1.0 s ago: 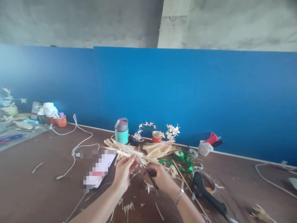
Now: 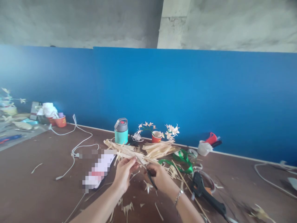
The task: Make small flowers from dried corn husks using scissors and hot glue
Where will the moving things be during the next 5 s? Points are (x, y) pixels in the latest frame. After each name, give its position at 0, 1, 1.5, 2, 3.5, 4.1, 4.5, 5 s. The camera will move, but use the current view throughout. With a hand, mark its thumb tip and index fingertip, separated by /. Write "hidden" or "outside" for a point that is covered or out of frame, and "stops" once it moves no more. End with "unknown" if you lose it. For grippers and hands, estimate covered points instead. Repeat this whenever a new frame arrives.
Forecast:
black-handled scissors: (148, 171) (158, 160) (155, 163) (153, 166) (157, 160) stops
folded dried corn husk piece: (128, 152) (135, 157) (135, 157) (123, 143) (148, 152) stops
left hand: (138, 158)/(136, 159) (138, 158)/(137, 158) (138, 158)/(136, 160) (129, 151)/(129, 152) (128, 171)/(129, 174) (139, 171)/(139, 174) (123, 158)/(127, 159) (123, 163)/(123, 163)
right hand: (146, 176)/(144, 177) (150, 163)/(153, 159) (148, 168)/(150, 162) (151, 169)/(149, 164) (149, 163)/(152, 158) stops

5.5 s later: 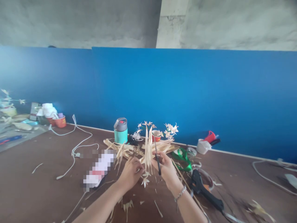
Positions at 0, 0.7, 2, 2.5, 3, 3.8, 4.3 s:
black-handled scissors: (157, 159) (157, 159) (143, 169) stops
folded dried corn husk piece: (148, 151) (148, 151) (127, 155) stops
left hand: (142, 167)/(143, 171) (134, 162)/(136, 165) (135, 155)/(134, 153) (135, 154)/(134, 151) (134, 155)/(134, 153) (135, 155)/(134, 151) (136, 156)/(135, 153)
right hand: (149, 160)/(152, 155) (149, 161)/(152, 155) (135, 173)/(137, 169) (137, 172)/(138, 173) (136, 172)/(138, 170) (135, 173)/(138, 174) (137, 172)/(139, 173)

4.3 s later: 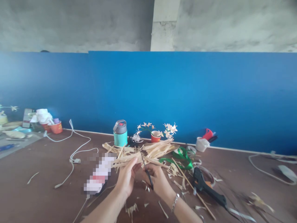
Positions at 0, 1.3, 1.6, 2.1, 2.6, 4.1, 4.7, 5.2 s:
folded dried corn husk piece: (129, 159) (132, 148) (132, 148) (132, 148) (131, 147) (136, 145) (137, 146) (132, 145)
right hand: (140, 173)/(141, 175) (138, 175)/(140, 173) (138, 174)/(140, 173) (138, 175)/(140, 174) (138, 175)/(140, 174) (142, 176)/(142, 174) (145, 176)/(142, 175) (141, 180)/(142, 177)

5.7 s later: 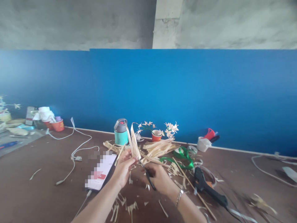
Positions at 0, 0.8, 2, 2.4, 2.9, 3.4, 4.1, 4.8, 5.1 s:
folded dried corn husk piece: (134, 145) (136, 146) (135, 146) (135, 146) (134, 147) (133, 148) (134, 148) (129, 144) (127, 143)
left hand: (138, 157)/(137, 149) (139, 159)/(138, 149) (139, 157)/(138, 149) (140, 158)/(138, 150) (140, 160)/(139, 152) (141, 160)/(139, 149) (143, 161)/(142, 155) (135, 154)/(134, 153) (132, 152)/(131, 150)
right hand: (143, 178)/(141, 175) (144, 178)/(141, 174) (146, 175)/(142, 173) (146, 175)/(143, 174) (147, 175)/(143, 173) (144, 175)/(141, 172) (143, 174)/(140, 171) (141, 180)/(144, 178) (146, 176)/(147, 176)

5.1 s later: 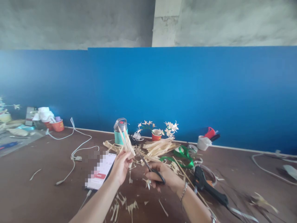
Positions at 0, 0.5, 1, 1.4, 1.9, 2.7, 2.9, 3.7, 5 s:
black-handled scissors: (151, 170) (151, 170) (151, 170) (151, 171) (149, 170) (149, 169) (148, 169) (150, 169) (156, 160)
folded dried corn husk piece: (127, 142) (130, 143) (131, 144) (132, 143) (136, 144) (140, 147) (139, 147) (137, 148) (139, 152)
left hand: (132, 151)/(131, 149) (133, 153)/(133, 151) (135, 154)/(134, 152) (136, 155)/(135, 152) (139, 158)/(138, 151) (142, 161)/(137, 150) (143, 162)/(139, 152) (142, 161)/(140, 160) (146, 163)/(145, 163)
right hand: (146, 175)/(147, 175) (146, 176)/(146, 177) (146, 176)/(146, 177) (147, 177)/(146, 177) (144, 176)/(146, 177) (144, 174)/(146, 175) (144, 175)/(146, 175) (148, 176)/(147, 175) (149, 164)/(151, 159)

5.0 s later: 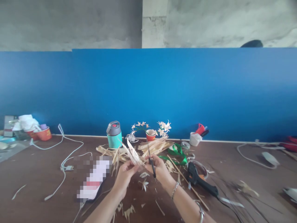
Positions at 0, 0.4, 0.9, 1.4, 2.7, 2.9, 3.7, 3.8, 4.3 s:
black-handled scissors: (151, 161) (150, 162) (147, 164) (149, 161) (143, 164) (143, 164) (143, 164) (143, 164) (147, 166)
folded dried corn husk piece: (133, 154) (131, 156) (131, 154) (133, 154) (124, 158) (124, 158) (124, 159) (124, 159) (125, 155)
left hand: (141, 165)/(140, 165) (139, 163)/(140, 163) (137, 163)/(137, 169) (138, 163)/(138, 168) (137, 162)/(139, 161) (138, 162)/(140, 161) (137, 162)/(140, 161) (138, 162)/(140, 161) (132, 158)/(132, 161)
right hand: (144, 166)/(146, 160) (145, 170)/(145, 162) (146, 172)/(144, 163) (142, 168)/(146, 163) (148, 174)/(143, 166) (148, 173)/(143, 166) (147, 172)/(142, 165) (147, 172)/(142, 165) (145, 171)/(143, 168)

